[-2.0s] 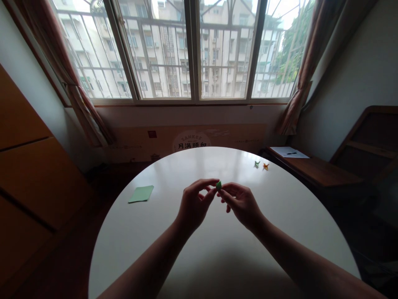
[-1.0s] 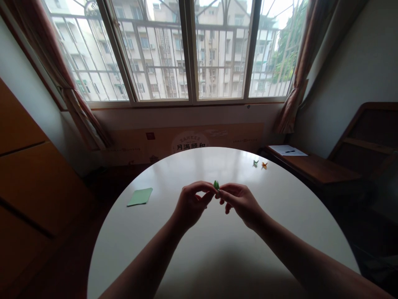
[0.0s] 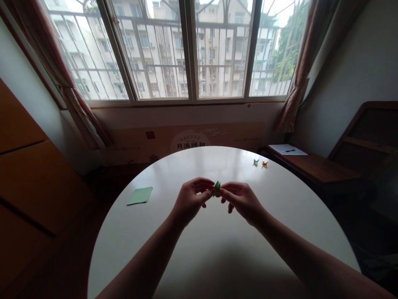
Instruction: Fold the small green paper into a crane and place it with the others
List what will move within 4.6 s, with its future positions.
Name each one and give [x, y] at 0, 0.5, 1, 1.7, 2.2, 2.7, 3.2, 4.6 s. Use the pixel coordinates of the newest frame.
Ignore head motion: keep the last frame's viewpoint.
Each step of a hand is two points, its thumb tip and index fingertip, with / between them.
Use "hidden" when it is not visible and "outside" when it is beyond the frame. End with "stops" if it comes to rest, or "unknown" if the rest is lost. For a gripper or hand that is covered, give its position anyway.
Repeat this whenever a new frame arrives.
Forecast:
left hand: [218, 191]/[216, 187] [219, 192]/[218, 191] [217, 188]/[218, 190] [216, 195]/[217, 197] [218, 194]/[218, 196] [217, 190]/[214, 193] [219, 192]/[221, 193] [217, 190]/[217, 187]

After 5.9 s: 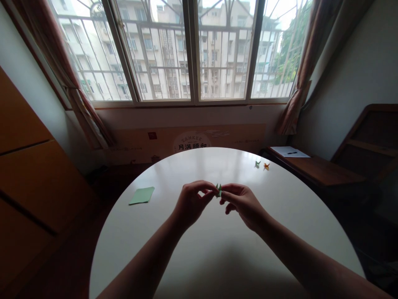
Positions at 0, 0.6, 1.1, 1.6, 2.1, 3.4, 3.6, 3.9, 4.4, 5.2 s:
left hand: [218, 192]/[219, 194] [216, 193]/[215, 193] [218, 190]/[217, 194] [217, 194]/[217, 198] [217, 192]/[217, 199] [215, 187]/[212, 189] [219, 193]/[217, 193] stops
right hand: [218, 194]/[216, 191] [217, 193]/[216, 194] [220, 191]/[216, 192] [217, 196]/[215, 195] [217, 194]/[216, 200] [221, 190]/[221, 189] [222, 191]/[222, 189] [222, 191]/[222, 190] [222, 189]/[222, 189] [218, 194]/[216, 193]

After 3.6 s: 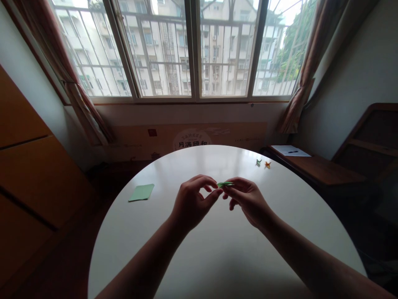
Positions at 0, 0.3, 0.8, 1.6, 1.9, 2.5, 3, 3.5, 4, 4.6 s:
small green origami crane: [224, 185] [224, 187] [224, 185] [221, 185] [221, 186] [220, 193] [219, 193] [219, 194] [217, 195] [220, 195]
left hand: [221, 191]/[218, 191] [219, 191]/[220, 193] [221, 190]/[221, 191] [222, 188]/[220, 193] [222, 190]/[221, 193] [219, 193]/[219, 198] [219, 194]/[220, 199] [213, 188]/[214, 195] [221, 200]/[218, 203] [218, 194]/[216, 198]
right hand: [223, 189]/[223, 187] [223, 190]/[224, 189] [224, 187]/[223, 187] [220, 193]/[217, 192] [221, 193]/[220, 193] [220, 197]/[221, 198] [218, 196]/[218, 199] [218, 197]/[218, 199] [216, 197]/[217, 200] [220, 195]/[219, 198]

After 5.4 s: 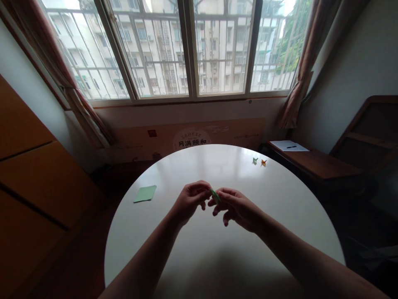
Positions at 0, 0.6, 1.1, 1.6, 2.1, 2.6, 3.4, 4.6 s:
right hand: [218, 192]/[212, 200] [216, 195]/[215, 202] [213, 204]/[214, 204] [217, 197]/[213, 204] stops

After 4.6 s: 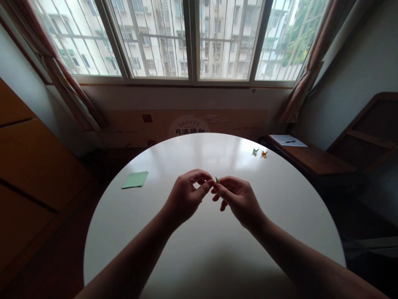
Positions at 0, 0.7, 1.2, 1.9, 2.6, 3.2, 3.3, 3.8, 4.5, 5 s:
small green origami crane: [216, 182] [215, 184] [215, 185] [217, 186] [216, 190] [214, 190] [214, 190] [214, 191] [215, 187] [217, 185]
left hand: [215, 183]/[215, 186] [216, 186]/[214, 187] [215, 187]/[214, 188] [213, 179]/[211, 184] [213, 189]/[214, 187] [213, 189]/[208, 186] [213, 189]/[209, 188] [211, 192]/[209, 191] [211, 192]/[215, 192] [214, 190]/[218, 194]
right hand: [214, 186]/[212, 188] [212, 190]/[209, 191] [211, 192]/[210, 192] [214, 189]/[214, 192] [214, 189]/[218, 197] [214, 189]/[215, 198] [213, 190]/[214, 198] [214, 191]/[214, 197] [214, 189]/[213, 191] [216, 188]/[214, 190]

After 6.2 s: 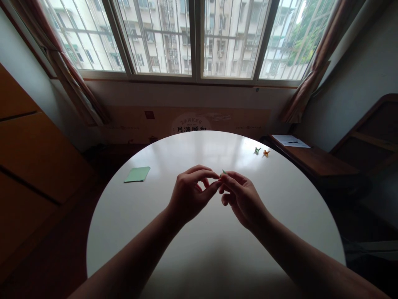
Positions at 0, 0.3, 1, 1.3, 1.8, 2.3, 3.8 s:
small green origami crane: [223, 175] [219, 176] [215, 178] [216, 181] [216, 178] [216, 179] [217, 184]
left hand: [220, 183]/[220, 180] [217, 180]/[216, 181] [214, 178]/[214, 180] [215, 177]/[213, 178] [215, 179]/[214, 180] stops
right hand: [221, 175]/[220, 178] [219, 178]/[216, 179] [214, 183]/[213, 183] [218, 176]/[206, 187] [216, 179]/[215, 186] [214, 182]/[213, 189] [216, 189]/[214, 189]

